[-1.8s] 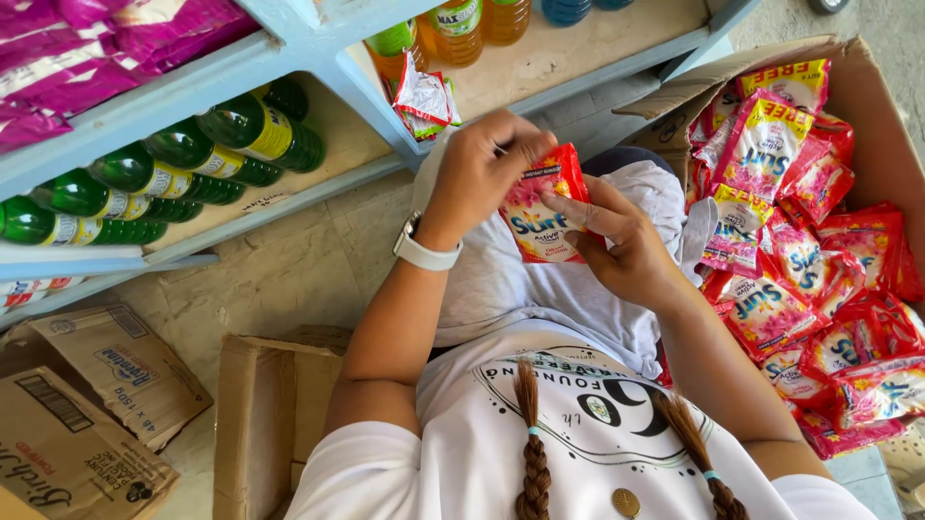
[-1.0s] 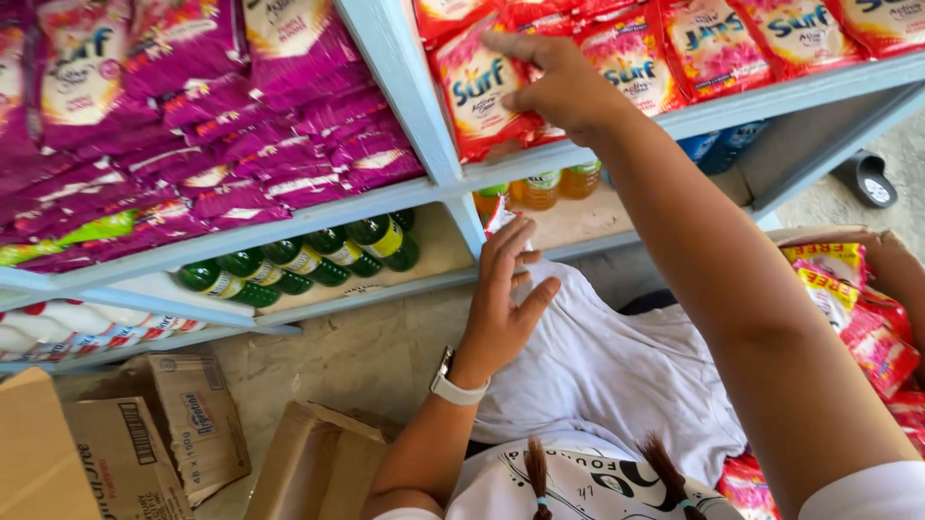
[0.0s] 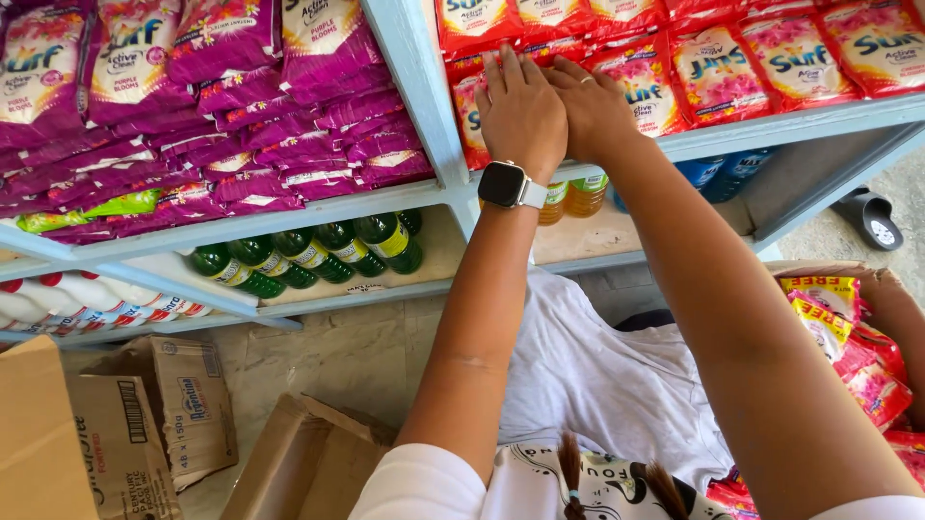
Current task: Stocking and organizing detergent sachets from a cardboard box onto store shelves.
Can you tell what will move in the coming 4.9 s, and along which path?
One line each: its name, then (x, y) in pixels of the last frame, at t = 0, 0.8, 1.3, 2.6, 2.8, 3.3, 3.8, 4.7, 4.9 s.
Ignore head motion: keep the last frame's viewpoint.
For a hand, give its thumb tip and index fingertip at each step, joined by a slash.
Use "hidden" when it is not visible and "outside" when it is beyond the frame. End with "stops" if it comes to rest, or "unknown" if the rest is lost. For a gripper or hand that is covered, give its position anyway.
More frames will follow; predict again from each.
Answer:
red Surf detergent sachet strip: hidden hidden hidden hidden hidden hidden hidden (829, 459) (740, 372)
left hand: (543, 90)/(520, 52) (542, 106)/(524, 42) (588, 110)/(539, 65) (574, 175)/(559, 127) (571, 182)/(557, 133) (572, 190)/(563, 139) (636, 257)/(644, 224) (707, 398)/(731, 375) (685, 338)/(698, 331)
right hand: (541, 128)/(534, 75) (553, 101)/(541, 61) (601, 70)/(603, 38) unknown

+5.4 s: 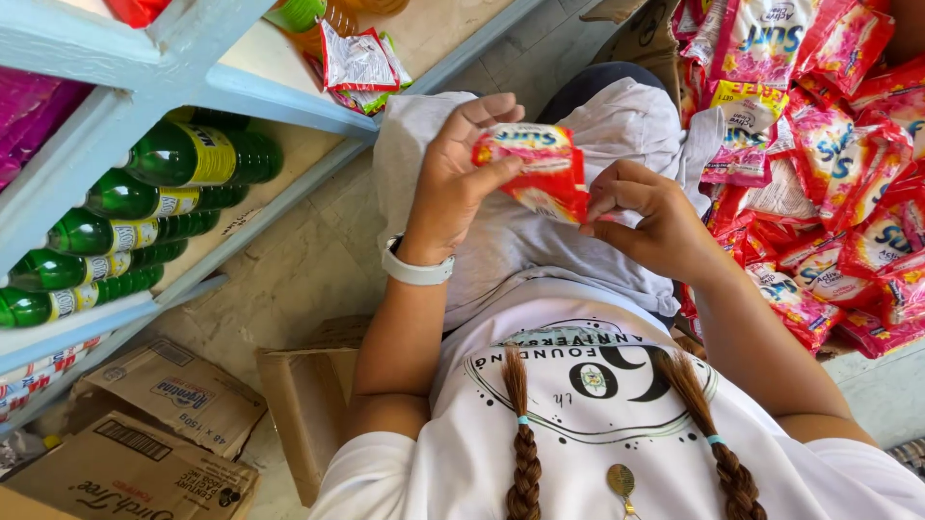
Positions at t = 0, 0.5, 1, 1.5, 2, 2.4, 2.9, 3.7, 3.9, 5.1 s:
red Surf detergent sachet strip: (532, 170) (474, 206) (304, 392) (535, 205) (621, 139) (575, 185) (509, 52) (368, 141) (428, 197) (448, 164)
left hand: (517, 167)/(507, 103) (409, 263)/(351, 219) (347, 425)/(231, 356) (519, 214)/(503, 138) (560, 236)/(566, 192) (541, 224)/(562, 189) (426, 104)/(395, 88) (360, 210)/(300, 233) (413, 282)/(386, 294) (414, 139)/(393, 123)
right hand: (586, 234)/(595, 217) (539, 190)/(549, 116) (560, 284)/(540, 261) (560, 215)/(538, 203) (727, 87)/(673, 61) (719, 212)/(623, 187) (649, 57)/(697, 15) (483, 163)/(508, 167) (525, 261)/(536, 264) (473, 100)/(481, 92)

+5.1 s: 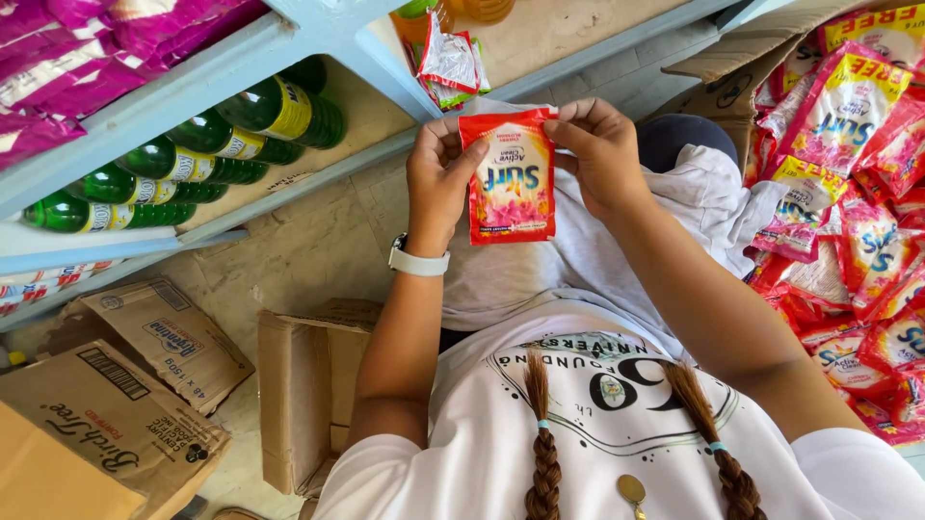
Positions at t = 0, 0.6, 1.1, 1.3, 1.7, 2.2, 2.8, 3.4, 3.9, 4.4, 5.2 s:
red Surf detergent sachet strip: (510, 176) (496, 196) (501, 212) (502, 212) (502, 213) (518, 234) (561, 192) (730, 29) outside outside outside
left hand: (485, 145)/(468, 126) (481, 170)/(453, 136) (485, 185)/(473, 168) (492, 183)/(476, 172) (489, 201)/(473, 186) (513, 237)/(496, 219) (547, 183)/(504, 112) (691, 88)/outside outside outside (772, 12)/outside
right hand: (551, 124)/(559, 119) (514, 172)/(517, 152) (522, 214)/(533, 159) (529, 202)/(531, 160) (519, 208)/(523, 168) (527, 253)/(524, 191) (589, 176)/(570, 168) (750, 98)/(776, 4) outside outside unknown

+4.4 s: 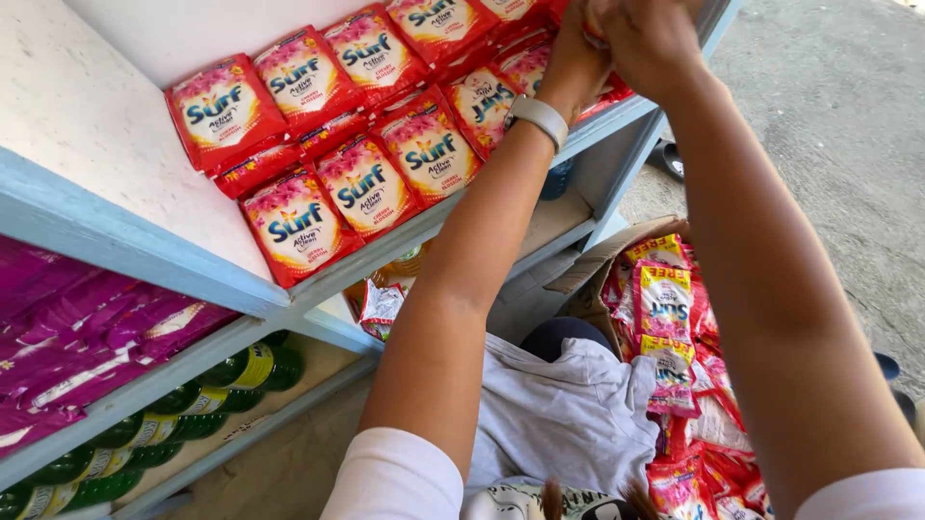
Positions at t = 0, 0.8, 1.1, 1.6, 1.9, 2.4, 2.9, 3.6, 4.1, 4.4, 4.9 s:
red Surf detergent sachet strip: (596, 29) (610, 69) (617, 85) hidden hidden hidden hidden hidden hidden hidden hidden
red Surf detergent sachet strip: hidden hidden hidden hidden hidden (732, 372) (651, 338) (488, 405) (516, 434) (514, 454) (466, 434)
left hand: (620, 45)/outside (570, 277)/(546, 208) (508, 370)/(507, 331) (548, 390)/(552, 366) (552, 416)/(558, 392) (562, 431)/(566, 410) (578, 443)/(583, 406) (516, 475)/(521, 444) (497, 466)/(444, 460) (500, 492)/(434, 488) (503, 471)/(417, 369)

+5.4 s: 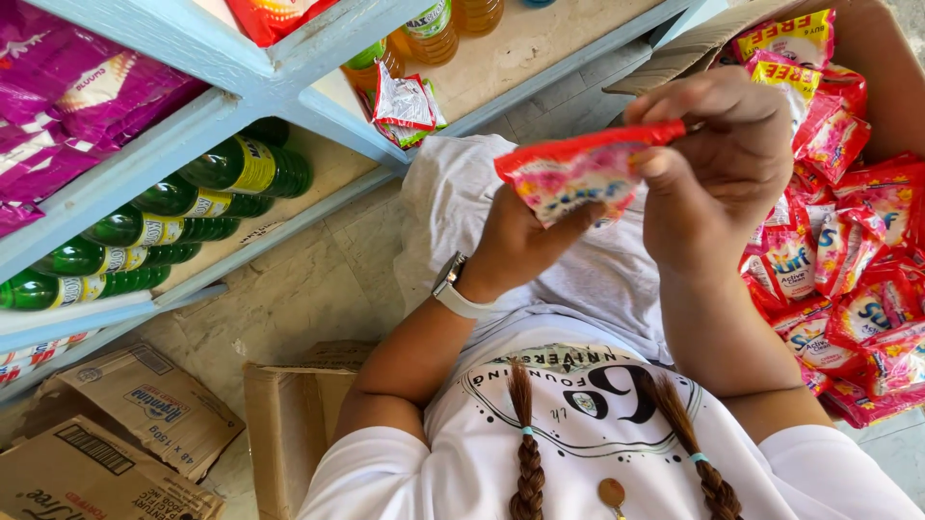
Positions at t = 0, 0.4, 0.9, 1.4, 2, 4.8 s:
red Surf detergent sachet strip: (581, 170) (592, 235) (615, 222) (607, 190) (559, 238) hidden
left hand: (599, 213)/(590, 164) (585, 277)/(590, 216) (594, 288)/(584, 240) (591, 210)/(561, 161) (553, 253)/(572, 203) (636, 46)/outside
right hand: (648, 135)/(687, 115) (632, 167)/(591, 198) (645, 188)/(601, 168) (679, 179)/(612, 160) (595, 215)/(567, 213) outside

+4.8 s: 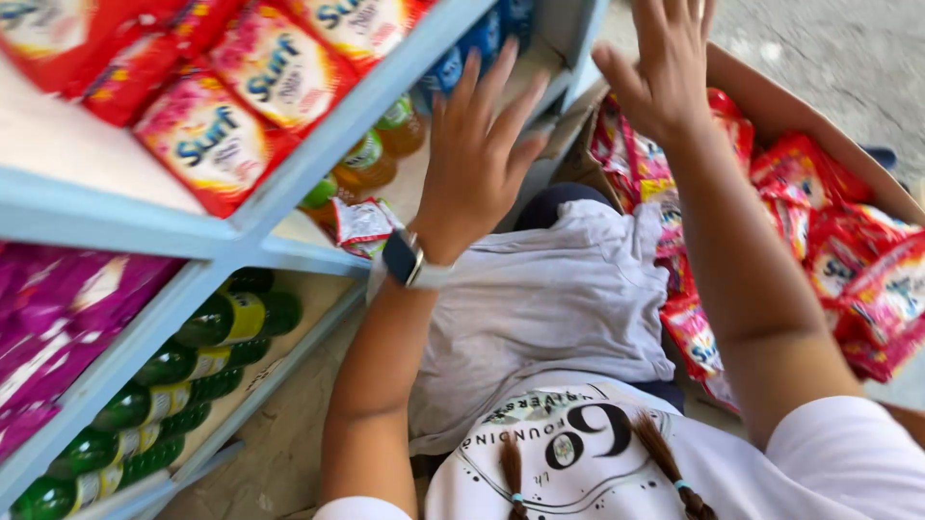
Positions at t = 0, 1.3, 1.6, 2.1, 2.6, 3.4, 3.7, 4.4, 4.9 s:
red Surf detergent sachet strip: hidden (570, 293) (478, 241) (506, 267) (514, 263) (463, 288) (471, 292) (524, 322) (522, 274)
left hand: (540, 137)/(536, 74) (494, 244)/(534, 288) (457, 243)/(473, 230) (488, 290)/(497, 276) (486, 287)/(448, 285) (465, 335)/(397, 291) (523, 316)/(499, 269) (524, 383)/(543, 375) (507, 333)/(461, 277)
right hand: (594, 48)/outside (599, 286)/(599, 263) (556, 304)/(546, 264) (541, 279)/(543, 271) (547, 274)/(575, 270) (512, 286)/(524, 273) (494, 260)/(525, 254) (535, 236)/(499, 248) (544, 247)/(507, 257)

